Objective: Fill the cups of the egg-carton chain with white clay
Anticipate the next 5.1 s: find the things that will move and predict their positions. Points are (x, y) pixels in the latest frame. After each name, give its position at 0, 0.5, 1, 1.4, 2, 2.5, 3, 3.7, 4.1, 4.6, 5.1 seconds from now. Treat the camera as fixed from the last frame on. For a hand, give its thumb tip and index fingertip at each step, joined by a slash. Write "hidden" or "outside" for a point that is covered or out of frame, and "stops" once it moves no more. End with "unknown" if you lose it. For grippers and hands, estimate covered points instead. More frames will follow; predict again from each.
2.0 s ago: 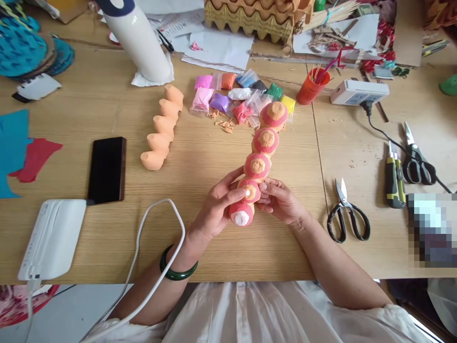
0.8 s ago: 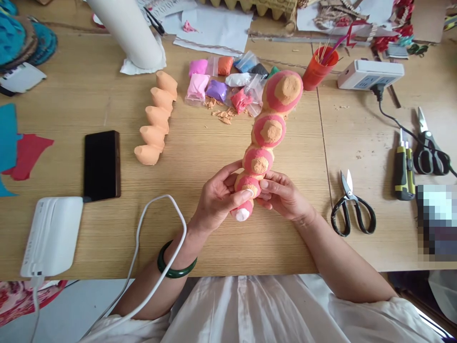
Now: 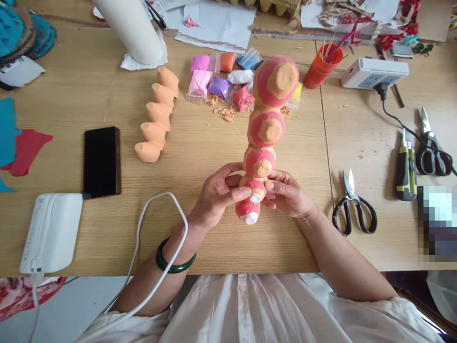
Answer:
right hand: (265, 184)/(260, 187) (258, 186)/(256, 189) (262, 181)/(261, 187) (262, 183)/(263, 188) (265, 181)/(268, 189) (262, 183)/(263, 189) (261, 180)/(262, 186) (256, 180)/(256, 185) (255, 184)/(257, 188) (257, 184)/(257, 187) (259, 183)/(258, 187)

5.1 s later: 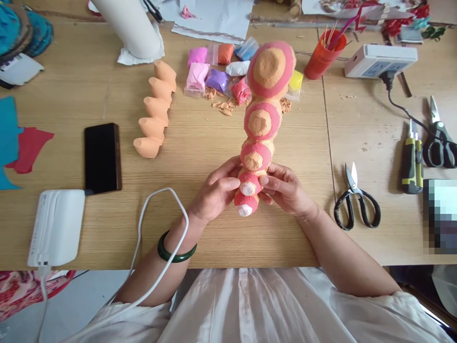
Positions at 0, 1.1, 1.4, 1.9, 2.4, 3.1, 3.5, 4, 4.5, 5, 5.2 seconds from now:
left hand: (247, 179)/(257, 162) (248, 184)/(258, 157) (253, 183)/(256, 158) (251, 177)/(254, 155) (253, 181)/(252, 157) (254, 183)/(251, 155) (254, 188)/(250, 153) (256, 184)/(253, 155) (250, 182)/(250, 162) (248, 173)/(251, 171) (249, 175)/(252, 177)
right hand: (257, 176)/(256, 180) (256, 173)/(260, 179) (256, 171)/(260, 178) (258, 171)/(263, 178) (257, 170)/(264, 178) (258, 169)/(262, 179) (260, 167)/(265, 177) (254, 171)/(258, 179) (252, 177)/(257, 181) stops

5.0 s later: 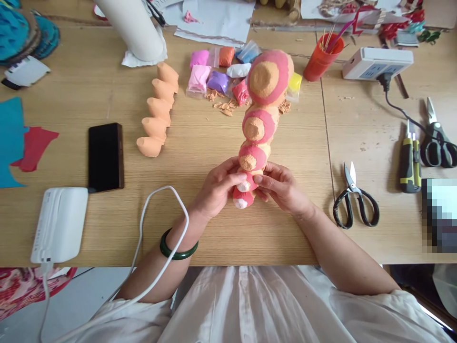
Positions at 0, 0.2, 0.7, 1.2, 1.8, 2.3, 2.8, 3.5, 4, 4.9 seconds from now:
pink and orange egg-carton chain: (255, 150) (253, 151) (257, 149) (236, 144) (223, 145) (229, 149) (229, 149) (236, 147) (240, 147) (237, 152)
wooden toothpick: hidden hidden hidden hidden hidden hidden (263, 161) (272, 154) (269, 168) (255, 178)
left hand: (248, 171)/(251, 169) (250, 173)/(252, 175) (241, 172)/(253, 169) (232, 163)/(239, 157) (225, 156)/(227, 161) (235, 162)/(232, 165) (237, 164)/(236, 162) (246, 166)/(243, 162) (242, 167)/(240, 170) (240, 163)/(240, 165)
right hand: (251, 177)/(255, 180) (251, 176)/(255, 180) (254, 176)/(258, 179) (262, 168)/(261, 161) (265, 159)/(264, 155) (269, 166)/(271, 152) (264, 160)/(264, 155) (270, 155)/(269, 153) (257, 169)/(258, 168) (250, 181)/(250, 183)

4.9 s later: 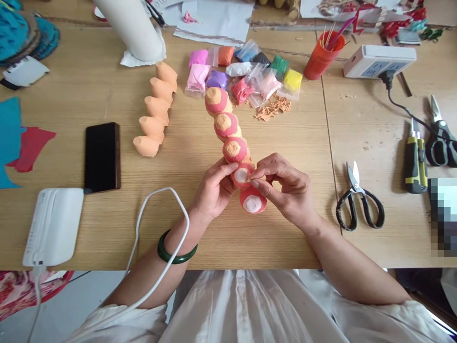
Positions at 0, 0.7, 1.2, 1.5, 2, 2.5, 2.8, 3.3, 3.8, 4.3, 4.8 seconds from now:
pink and orange egg-carton chain: (236, 151) (240, 153) (244, 150) (246, 149) (242, 146) (244, 146) (245, 145) (256, 151) (258, 149) stops
wooden toothpick: (255, 177) (254, 179) (254, 175) (255, 174) (259, 165) (260, 165) (263, 165) (268, 165) (273, 165) (272, 165) hidden
left hand: (239, 162)/(239, 164) (243, 163)/(246, 164) (255, 176)/(254, 158) (257, 176)/(255, 156) (251, 171)/(249, 156) (255, 176)/(251, 154) (255, 179)/(254, 154) (255, 187)/(265, 162) (256, 180)/(262, 156) (262, 182)/(263, 157) (255, 177)/(268, 158)
right hand: (250, 180)/(250, 183) (248, 184)/(247, 185) (250, 180)/(250, 181) (253, 178)/(250, 178) (247, 175)/(250, 160) (248, 178)/(249, 159) (256, 169)/(253, 159) (261, 164)/(262, 162) (255, 171)/(262, 161) (253, 171)/(260, 165) (259, 162)/(263, 160)

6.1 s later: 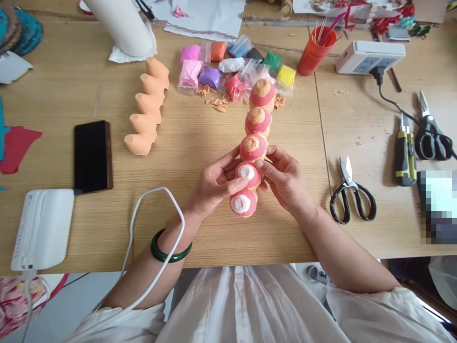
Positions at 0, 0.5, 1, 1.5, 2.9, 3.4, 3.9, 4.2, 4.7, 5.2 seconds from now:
left hand: (252, 178)/(252, 145) (251, 179)/(248, 143) (254, 179)/(251, 140) (252, 179)/(253, 144) (242, 163)/(247, 144) (245, 163)/(246, 141) (251, 170)/(252, 149) (248, 166)/(256, 144) (247, 167)/(252, 145) (249, 169)/(253, 146)
right hand: (253, 159)/(258, 157) (250, 162)/(256, 158) (251, 162)/(261, 159) (248, 163)/(263, 160) (243, 167)/(255, 163) (248, 160)/(250, 155) stops

